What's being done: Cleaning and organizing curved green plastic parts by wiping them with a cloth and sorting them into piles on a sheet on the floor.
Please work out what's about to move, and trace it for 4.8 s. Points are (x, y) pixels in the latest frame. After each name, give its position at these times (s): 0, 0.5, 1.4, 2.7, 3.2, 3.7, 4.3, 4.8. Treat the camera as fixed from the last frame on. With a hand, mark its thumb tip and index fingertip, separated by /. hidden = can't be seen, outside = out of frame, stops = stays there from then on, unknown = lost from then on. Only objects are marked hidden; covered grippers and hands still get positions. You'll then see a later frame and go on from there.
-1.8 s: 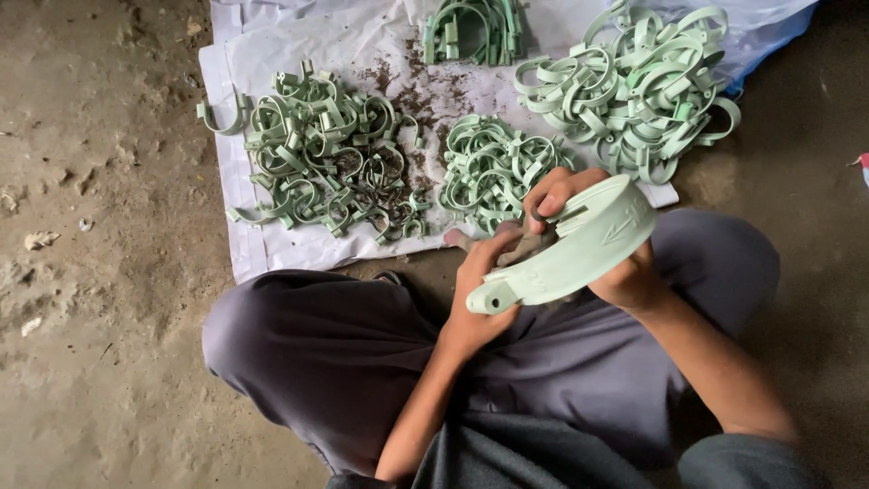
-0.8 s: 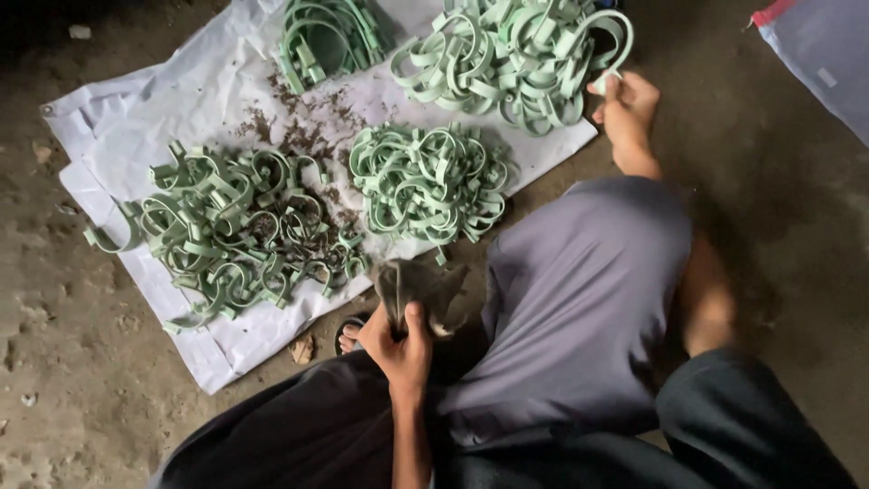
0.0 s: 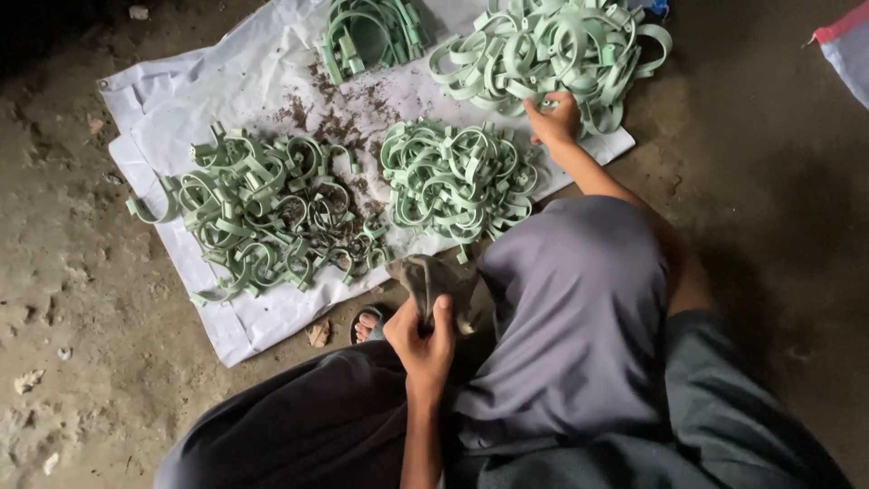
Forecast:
dirty brown and pink cloth: (437, 288) (404, 282) (402, 278) (401, 294) (178, 415) (236, 310) (222, 316) (259, 307)
left hand: (439, 295)/(430, 329) (422, 308)/(421, 297) (399, 299)/(406, 315) (415, 360)/(411, 377) outside/(97, 390) (188, 395)/(172, 370) (103, 463)/(87, 351) (206, 357)/(161, 362)
right hand: (524, 97)/(542, 99) (622, 63)/(606, 53) (541, 111)/(524, 104) (401, 250)/(407, 254) (210, 388)/(218, 343) (284, 228)/(346, 253) (262, 301)/(233, 242) (291, 331)/(272, 279)

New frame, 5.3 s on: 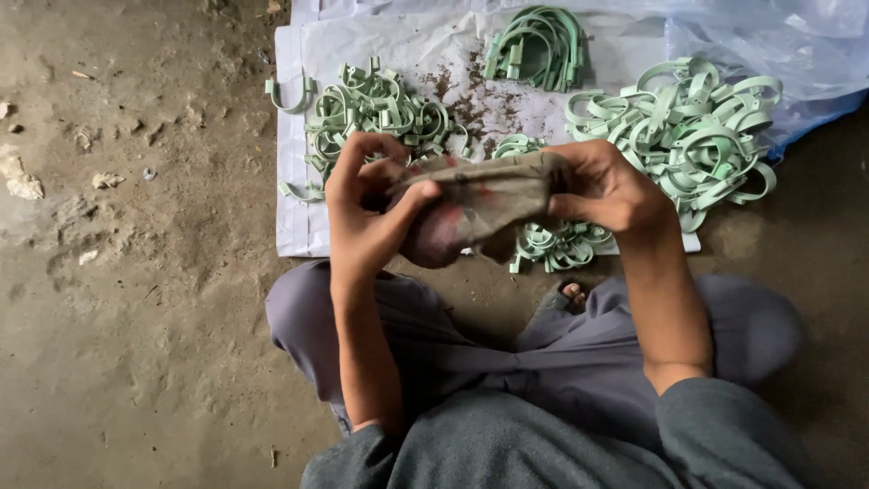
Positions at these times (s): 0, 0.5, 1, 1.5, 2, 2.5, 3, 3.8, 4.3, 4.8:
dirty brown and pink cloth: (478, 201) (471, 209) (480, 201) (502, 190) (495, 169) (483, 243) (467, 226) hidden hidden (580, 251)
left hand: (439, 185)/(402, 151) (370, 180)/(342, 157) (478, 203)/(439, 137) (459, 223)/(435, 179) (421, 183)/(432, 177) (466, 221)/(465, 213) (476, 198)/(431, 153) (334, 179)/(318, 180) (378, 151)/(376, 142) (314, 86)/(315, 91)
right hand: (540, 211)/(525, 204) (549, 218)/(539, 203) (488, 219)/(489, 208) (525, 149)/(562, 109) (491, 210)/(490, 172) (524, 225)/(514, 246) (478, 201)/(467, 176) unknown

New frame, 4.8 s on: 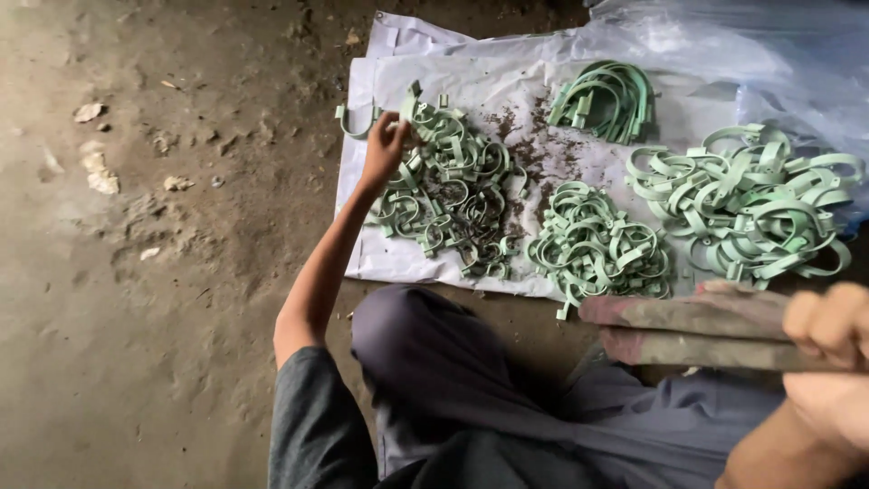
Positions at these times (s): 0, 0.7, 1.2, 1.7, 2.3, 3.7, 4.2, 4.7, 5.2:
dirty brown and pink cloth: (699, 330) (616, 325) (654, 341) (676, 292) (651, 309) (623, 308) (605, 303) (608, 296) (599, 295)
curved green plastic clamp: (410, 106) (589, 228) (675, 260) (589, 229) (649, 256) (616, 220) (603, 212) (610, 216) (605, 222)
left hand: (408, 122)/(407, 127) (574, 275)/(573, 248) (639, 338)/(644, 288) (579, 293)/(585, 276) (630, 334)/(606, 257) (589, 283)/(599, 260) (577, 284)/(583, 253) (585, 293)/(587, 264) (576, 285)/(583, 267)
right hand: outside (653, 311)/(643, 247) (694, 269)/(681, 277) (648, 272)/(690, 217) (641, 234)/(642, 250) (606, 284)/(594, 261) (608, 268)/(586, 254) (627, 254)/(594, 232) (608, 260)/(584, 243)

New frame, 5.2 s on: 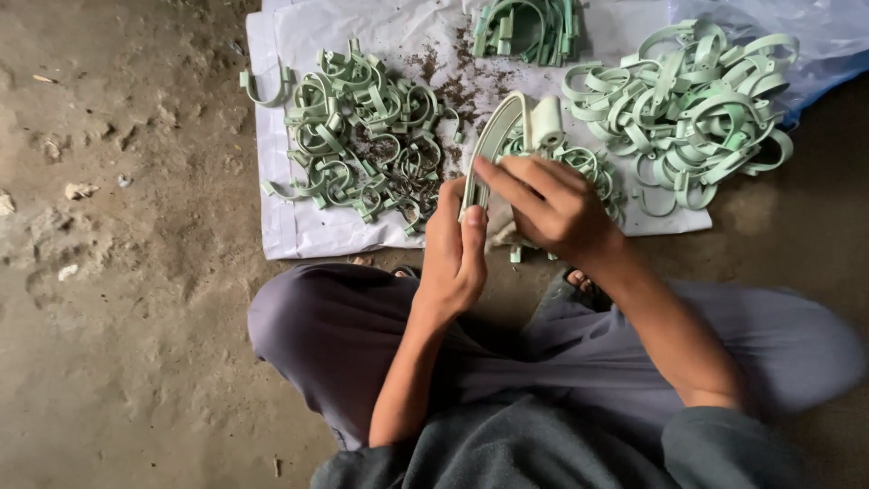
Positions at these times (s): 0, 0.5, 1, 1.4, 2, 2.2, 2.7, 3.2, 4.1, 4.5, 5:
dirty brown and pink cloth: (502, 220) (494, 224) (489, 227) (517, 201) (507, 209) (501, 220) (538, 187) (550, 191) (582, 217) (557, 242) (637, 214)
curved green plastic clamp: (496, 133) (497, 142) (496, 148) (498, 151) (483, 159) (473, 174) (497, 185) (525, 181) (517, 199) (528, 196) (456, 196)
left hand: (472, 213)/(486, 193) (455, 205)/(476, 191) (458, 205)/(473, 199) (480, 216)/(494, 210) (477, 208)/(488, 220) (470, 219)/(482, 240) (498, 245)/(496, 251) (523, 239)/(520, 234) (513, 221)/(530, 190) (511, 226)/(530, 207) (486, 222)/(515, 204)
right hand: (506, 177)/(476, 162) (492, 188)/(470, 172) (486, 189)/(466, 174) (534, 141)/(508, 123) (485, 202)/(469, 185) (491, 205)/(466, 199) (513, 220)/(476, 211) (522, 217)/(510, 209) (571, 199)/(567, 158) (539, 227)/(530, 216) (552, 211)/(533, 202)

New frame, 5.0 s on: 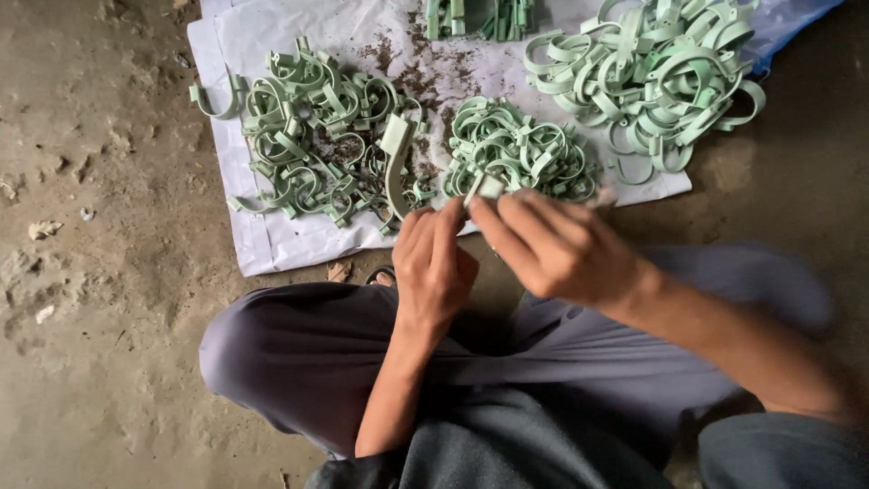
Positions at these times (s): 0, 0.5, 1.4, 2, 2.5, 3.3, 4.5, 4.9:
dirty brown and pink cloth: (591, 201) (487, 239) (513, 232) (518, 237) (583, 188) (557, 199) (533, 205) (555, 209)
curved green plastic clamp: (405, 201) (403, 206) (455, 189) (456, 199) (516, 205) (491, 194) (501, 171) (508, 174)
left hand: (440, 225)/(469, 202) (454, 226)/(470, 200) (465, 215)/(461, 189) (477, 221)/(413, 168) (468, 219)/(482, 200) (448, 234)/(458, 198) (479, 222)/(503, 221) (493, 231)/(513, 223)
right hand: (502, 208)/(481, 200) (500, 208)/(488, 199) (515, 210)/(500, 200) (512, 209)/(511, 208) (552, 184)/(544, 170) (536, 177)/(537, 171) (523, 213)/(491, 219) (522, 178)/(514, 170)

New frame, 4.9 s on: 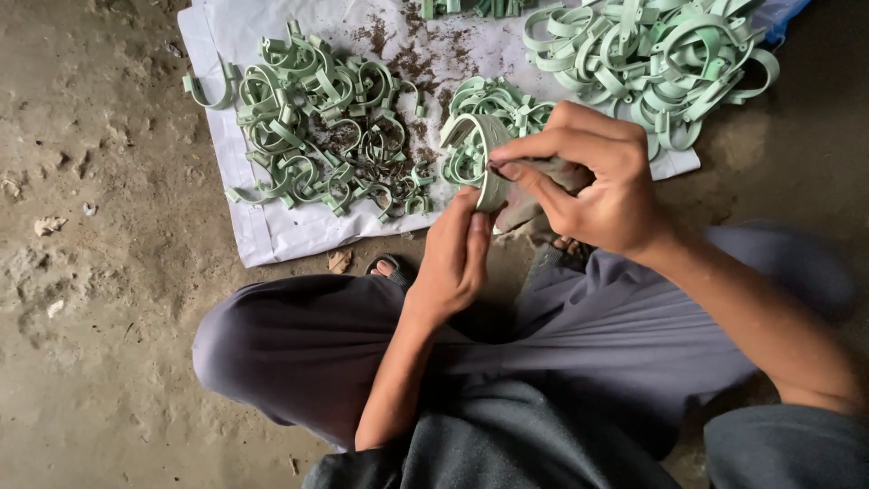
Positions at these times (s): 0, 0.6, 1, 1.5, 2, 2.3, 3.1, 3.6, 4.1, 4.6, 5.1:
dirty brown and pink cloth: (536, 190) (506, 215) (507, 216) (525, 210) (509, 226) (582, 156) (529, 198) (544, 214) (583, 202) (579, 173) (555, 198)
curved green plastic clamp: (492, 156) (472, 149) (486, 151) (492, 172) (497, 175) (539, 194) (496, 159) (510, 185) (495, 220) (458, 194) (504, 182)
left hand: (477, 215)/(498, 207) (459, 193)/(476, 198) (470, 205)/(485, 206) (484, 226)/(496, 228) (473, 236)/(488, 239) (493, 254)/(507, 254) (474, 225)/(473, 249) (488, 245)/(492, 260) (452, 277)/(466, 287) (433, 253)/(446, 279) (509, 238)/(525, 242)
right hand: (502, 159)/(492, 151) (486, 193)/(465, 171) (488, 201)/(478, 192) (505, 188)/(497, 190) (512, 206)/(503, 209) (541, 136)/(546, 138) (495, 236)/(493, 230) (530, 189)/(526, 190) (575, 188)/(587, 171) (582, 127)/(583, 119) (528, 161)/(532, 158)

